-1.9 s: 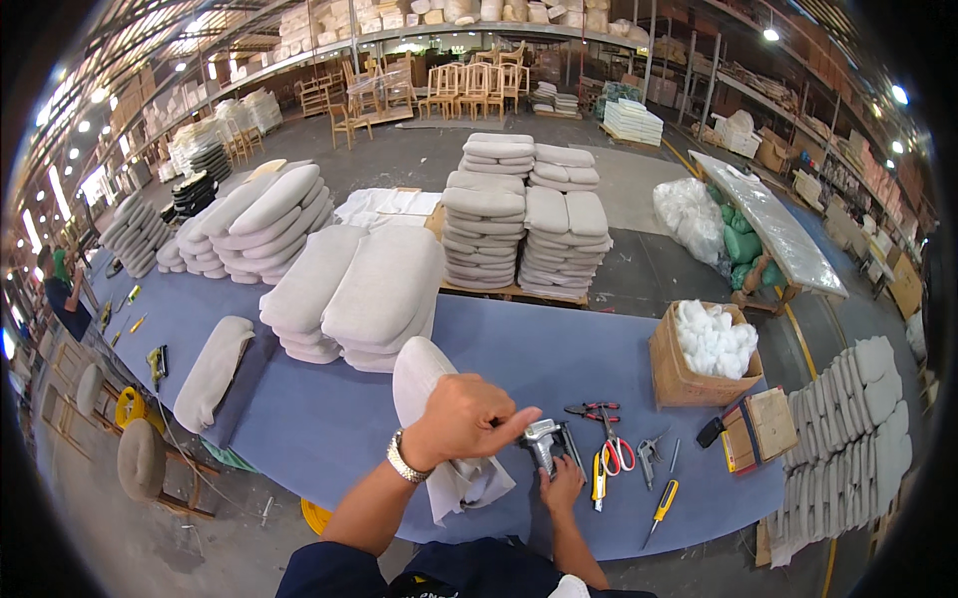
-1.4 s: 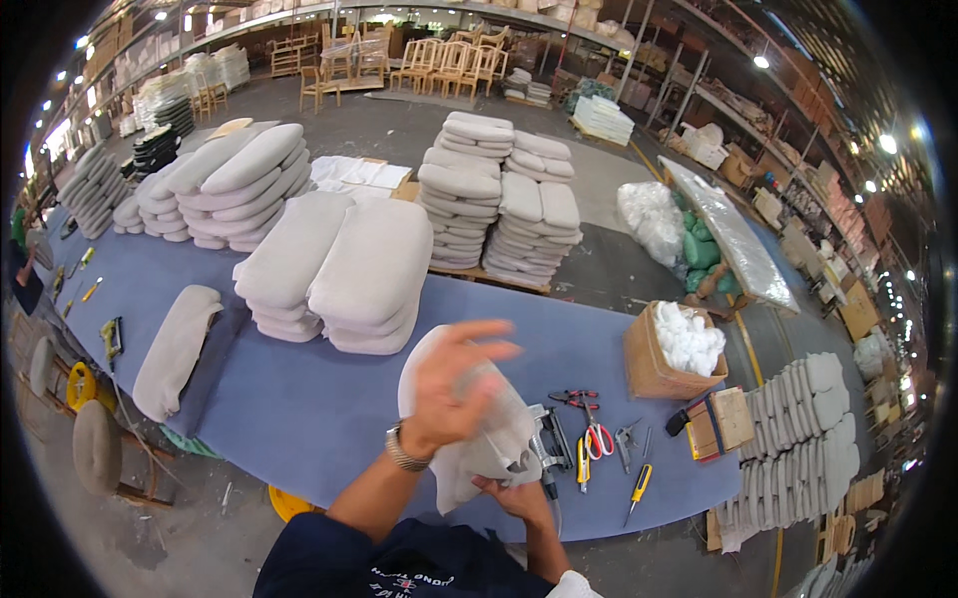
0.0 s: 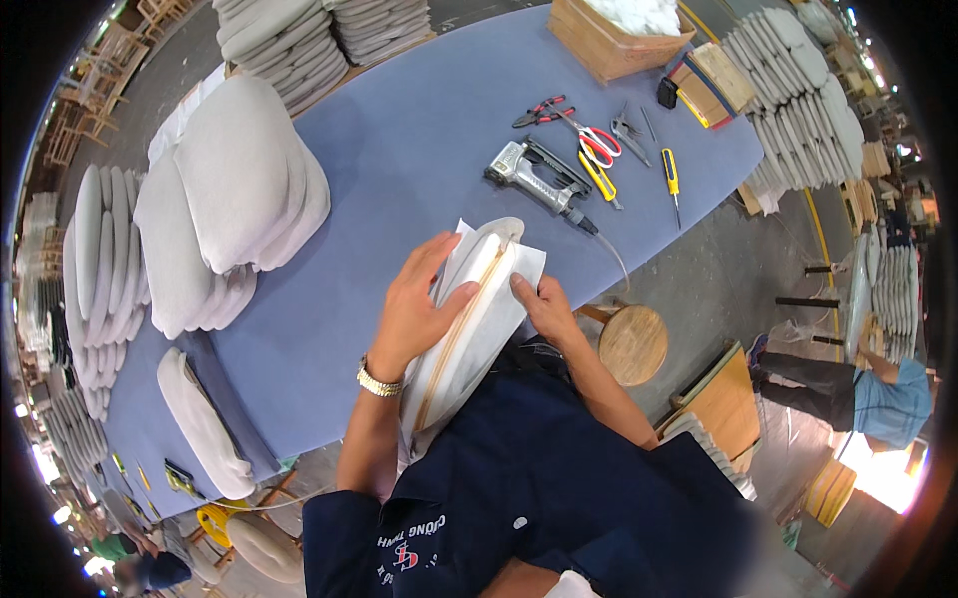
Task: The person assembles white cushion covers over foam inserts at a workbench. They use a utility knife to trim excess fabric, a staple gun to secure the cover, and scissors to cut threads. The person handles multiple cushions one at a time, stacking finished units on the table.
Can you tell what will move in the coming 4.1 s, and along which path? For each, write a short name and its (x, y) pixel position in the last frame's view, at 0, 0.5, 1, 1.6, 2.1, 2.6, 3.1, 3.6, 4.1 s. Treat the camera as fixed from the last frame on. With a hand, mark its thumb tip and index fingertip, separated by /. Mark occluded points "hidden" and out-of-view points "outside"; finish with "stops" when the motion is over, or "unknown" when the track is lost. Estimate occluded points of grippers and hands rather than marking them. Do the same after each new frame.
grey fabric-covered cushion panel: (461, 332) (470, 338) (465, 342) (461, 334) (457, 323) (461, 326) (465, 329) (426, 306) (432, 306)
left hand: (468, 284)/(456, 235) (513, 292)/(502, 226) (520, 297)/(522, 237) (514, 300)/(531, 254) (514, 298)/(527, 256) (512, 294)/(524, 256) (506, 288)/(517, 254) (468, 260)/(470, 217) (492, 232)/(502, 211)
right hand: (511, 279)/(506, 279) (521, 267)/(531, 242) (539, 265)/(541, 257) (541, 283)/(547, 280) (510, 280)/(511, 341) (532, 275)/(508, 326) (526, 253)/(510, 291) (477, 231)/(466, 266) (490, 246)/(481, 278)

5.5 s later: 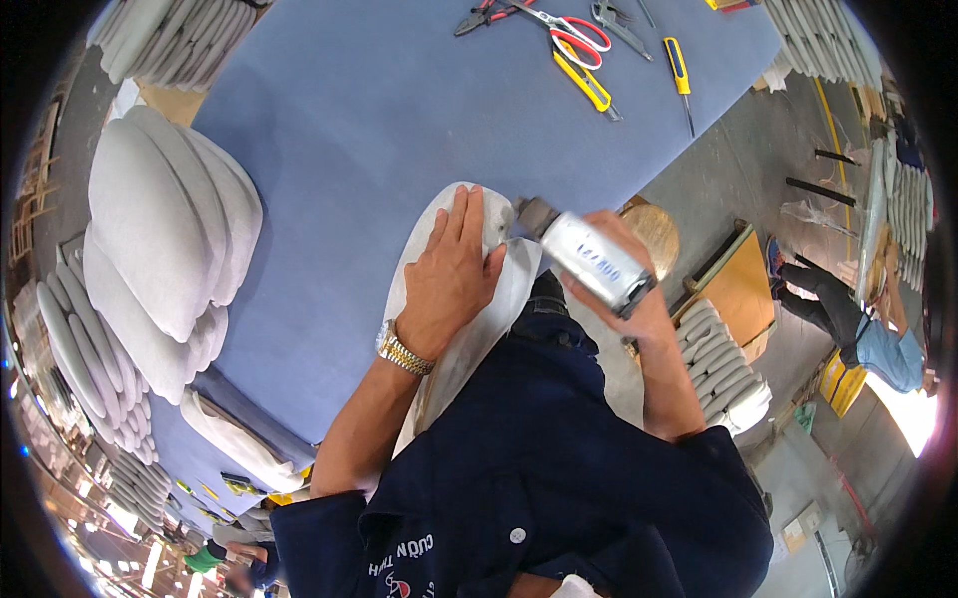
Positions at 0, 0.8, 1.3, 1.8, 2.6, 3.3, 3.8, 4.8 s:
grey fabric-covered cushion panel: (457, 306) (449, 279) (446, 288) (446, 284) (438, 266) (452, 304) (448, 293) (288, 337)
silver pneumatic staple gun: (587, 260) (558, 278) (537, 273) (531, 291) (531, 281) (533, 139) (528, 167) (528, 167)
left hand: (494, 254)/(472, 188) (489, 263)/(479, 185) (470, 255)/(448, 182) (459, 262)/(447, 194) (463, 258)/(447, 183) (494, 250)/(449, 201) (405, 227)/(400, 204) (117, 361)/(130, 310)
right hand: (561, 281)/(565, 233) (549, 311)/(544, 259) (530, 299)/(527, 252) (529, 319)/(522, 267) (525, 309)/(520, 255) (520, 154)/(525, 127) (511, 157)/(470, 160) (467, 164)/(463, 164)

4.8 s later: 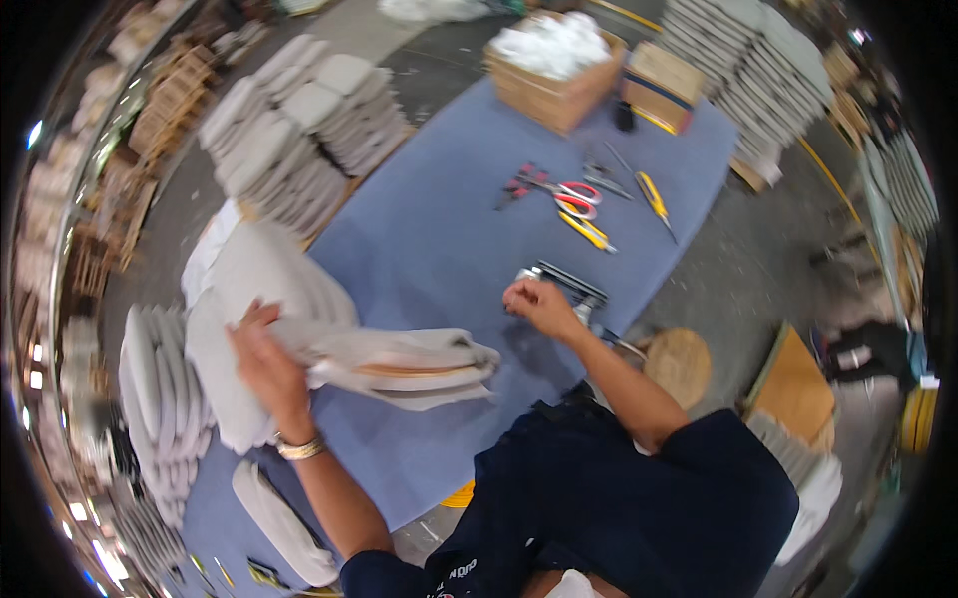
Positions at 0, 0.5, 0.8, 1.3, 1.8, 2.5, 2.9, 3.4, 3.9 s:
grey fabric-covered cushion panel: (382, 363) (378, 332) (359, 338) (356, 372) (378, 391) (393, 419) (390, 416) stops
red-and-white handled scissors: (566, 194) (566, 194) (565, 192) (545, 281) (468, 402) (439, 436) (427, 430) (415, 431) (410, 428)
left hand: (263, 323)/(279, 310) (259, 293)/(282, 297) (283, 294)/(282, 322) (274, 348)/(288, 356) (334, 403)/(322, 379) (330, 451)/(336, 440) (325, 447)/(331, 439) stops
right hand: (511, 297)/(509, 298) (600, 213)/(601, 195) (595, 211)/(589, 198) (557, 300)/(553, 250) (485, 428)/(472, 389) (466, 463)/(446, 418) (449, 459)/(430, 415) (437, 459)/(418, 416) (428, 458)/(410, 414)

